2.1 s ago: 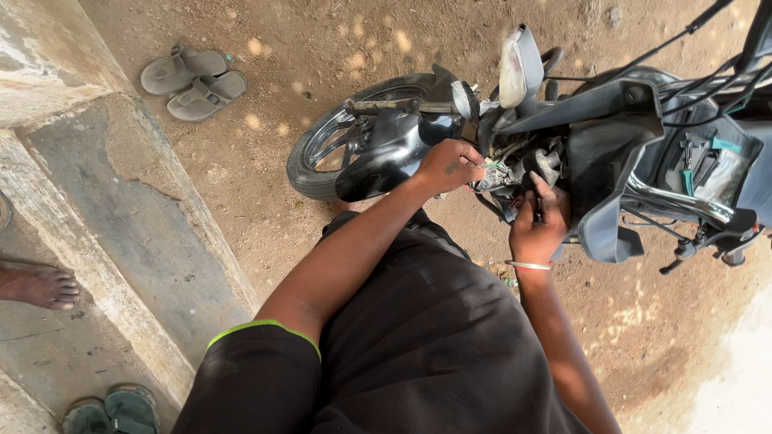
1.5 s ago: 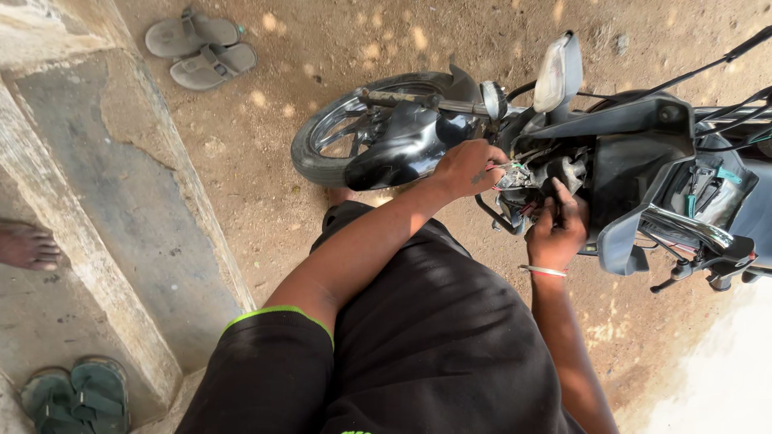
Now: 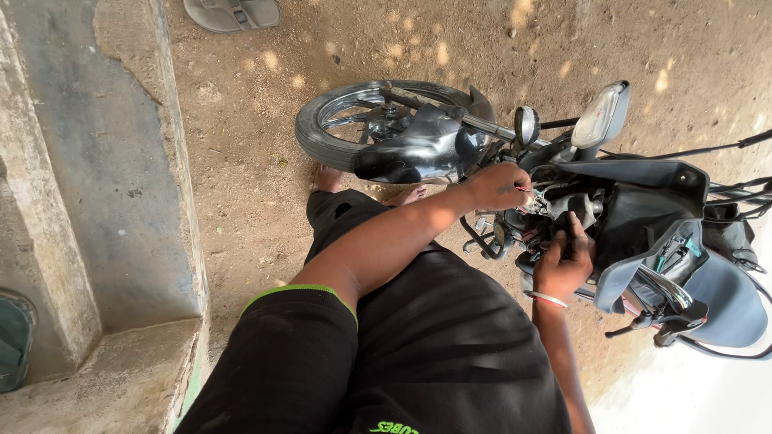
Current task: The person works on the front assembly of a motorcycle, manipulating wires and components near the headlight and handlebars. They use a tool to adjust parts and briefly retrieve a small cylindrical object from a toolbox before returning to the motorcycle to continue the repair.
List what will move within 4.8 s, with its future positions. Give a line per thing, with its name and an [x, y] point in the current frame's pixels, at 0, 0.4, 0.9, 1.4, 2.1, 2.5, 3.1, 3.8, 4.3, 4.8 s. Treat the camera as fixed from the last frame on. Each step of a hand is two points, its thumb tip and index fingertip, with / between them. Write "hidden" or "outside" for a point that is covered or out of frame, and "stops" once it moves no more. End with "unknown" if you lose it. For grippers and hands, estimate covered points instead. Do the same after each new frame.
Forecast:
motorcycle wiring bundle with connectors: [537, 199] [533, 200] [533, 210] [528, 203] [539, 202] [524, 201] [514, 203] [524, 194] [522, 191] [512, 186]
left hand: [527, 199]/[524, 196] [520, 197]/[537, 172] [533, 199]/[536, 198] [526, 209]/[525, 193] [512, 194]/[523, 191] [512, 199]/[519, 188] [507, 206]/[511, 200] [510, 195]/[520, 175] [516, 197]/[521, 176] [519, 190]/[520, 177]
right hand: [563, 234]/[573, 214] [556, 235]/[566, 215] [547, 231]/[565, 214] [539, 210]/[551, 187] [564, 201]/[555, 190] [536, 206]/[539, 193] [526, 208]/[531, 198] [539, 198]/[545, 188] [531, 192]/[539, 188] [520, 193]/[525, 190]

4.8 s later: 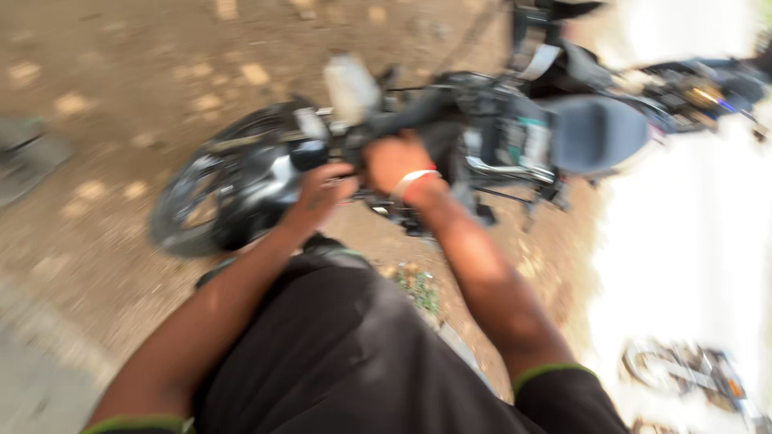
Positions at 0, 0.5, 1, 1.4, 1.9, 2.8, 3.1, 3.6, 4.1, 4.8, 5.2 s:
motorcycle wiring bundle with connectors: [357, 172] [338, 178] [340, 170] [351, 169] [352, 178] [331, 177] [328, 178] [327, 174] [343, 167] [361, 170] [363, 169]
left hand: [359, 177]/[359, 161] [339, 179]/[350, 179] [344, 182]/[340, 167] [348, 179]/[340, 160] [352, 172]/[358, 164] [335, 176]/[335, 167] [332, 179]/[330, 170] [332, 176]/[333, 168] [342, 170]/[339, 159] [358, 177]/[358, 168] [359, 178]/[360, 170]
right hand: [370, 172]/[374, 165] [338, 186]/[349, 168] [358, 176]/[356, 149] [361, 170]/[361, 157] [369, 195]/[364, 190] [336, 177]/[340, 169] [336, 177]/[338, 164] [330, 174]/[336, 159] [347, 166]/[346, 151] [371, 169]/[363, 157] [371, 156]/[375, 144]

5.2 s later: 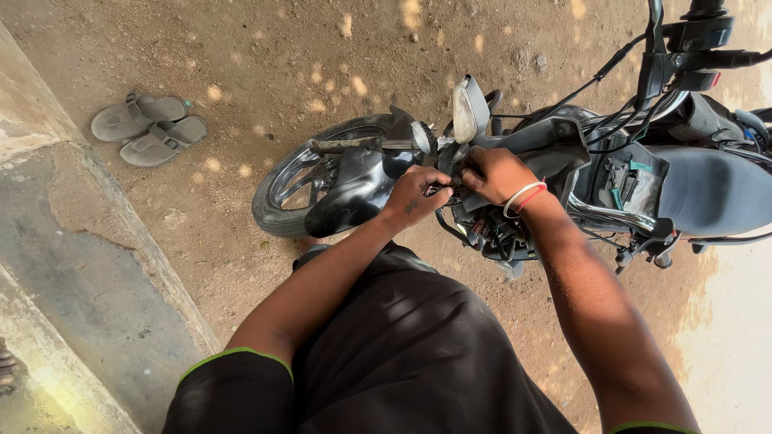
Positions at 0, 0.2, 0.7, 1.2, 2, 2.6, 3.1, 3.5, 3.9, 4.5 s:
right hand: [464, 174]/[470, 163] [465, 185]/[465, 171] [461, 189]/[464, 178] [462, 178]/[469, 166] [460, 183]/[464, 175] [459, 197]/[456, 188] [458, 197]/[463, 181] [462, 182]/[464, 178] [462, 185]/[460, 183] [465, 180]/[470, 175]

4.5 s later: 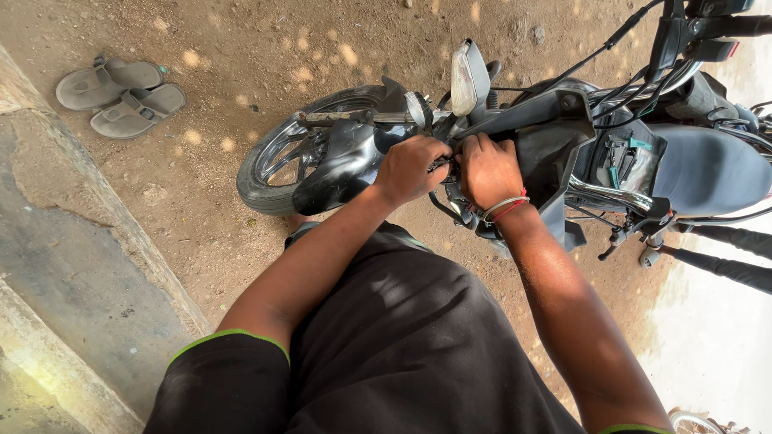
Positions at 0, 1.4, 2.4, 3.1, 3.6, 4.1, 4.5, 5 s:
motorcycle wiring bundle with connectors: [452, 164] [425, 160] [391, 139] [394, 138] [383, 142] [390, 140] [391, 153] [390, 159]
left hand: [447, 168]/[446, 154] [428, 154]/[434, 152] [406, 151]/[402, 130] [395, 143]/[393, 138] [389, 134]/[383, 135] [390, 153]/[390, 134] [394, 160]/[396, 143] [392, 146]/[394, 149]
right hand: [461, 156]/[466, 151] [434, 168]/[442, 160] [408, 143]/[407, 146] [415, 151]/[422, 151] stops

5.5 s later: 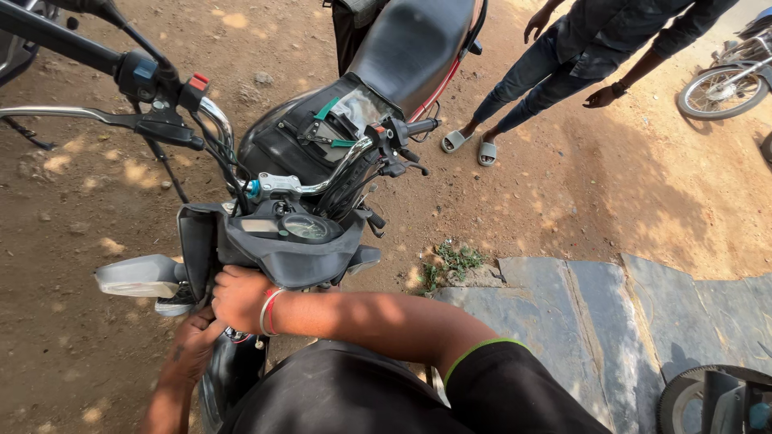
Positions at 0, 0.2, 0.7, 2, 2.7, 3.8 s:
motorcycle wiring bundle with connectors: [229, 333] [229, 333] [206, 328] [219, 328] [209, 324] [198, 337]
left hand: [226, 316]/[236, 302] [231, 317]/[243, 310] [237, 324]/[224, 307] [231, 320]/[221, 314] [217, 328]/[209, 319] [215, 328]/[204, 329]
right hand: [231, 317]/[231, 307] [225, 313]/[228, 305] [221, 320]/[226, 313] [224, 310]/[227, 301] [219, 316]/[222, 308] [211, 323]/[220, 321]

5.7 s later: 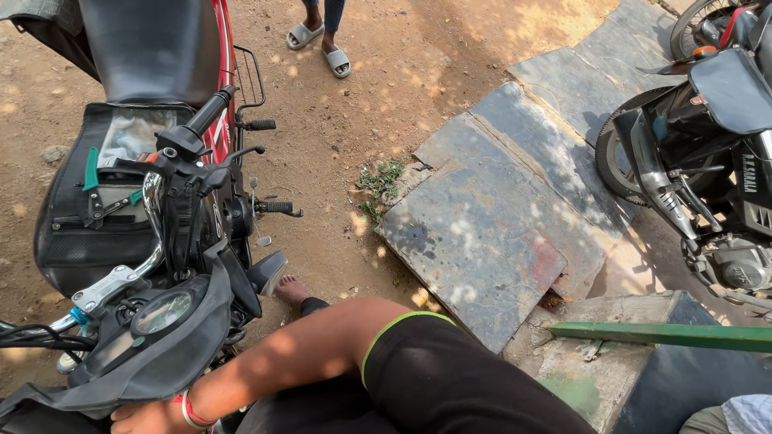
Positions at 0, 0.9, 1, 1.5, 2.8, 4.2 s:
motorcycle wiring bundle with connectors: hidden [190, 415] [191, 413] [192, 412] [198, 397] outside
left hand: [175, 404]/[177, 400] [198, 403]/[182, 411] [200, 402]/[186, 409] [201, 402]/[185, 405] [192, 400]/[199, 385] outside
right hand: outside [195, 393]/[192, 382] [196, 390]/[193, 379] [192, 391]/[189, 382] [189, 389]/[182, 387] outside

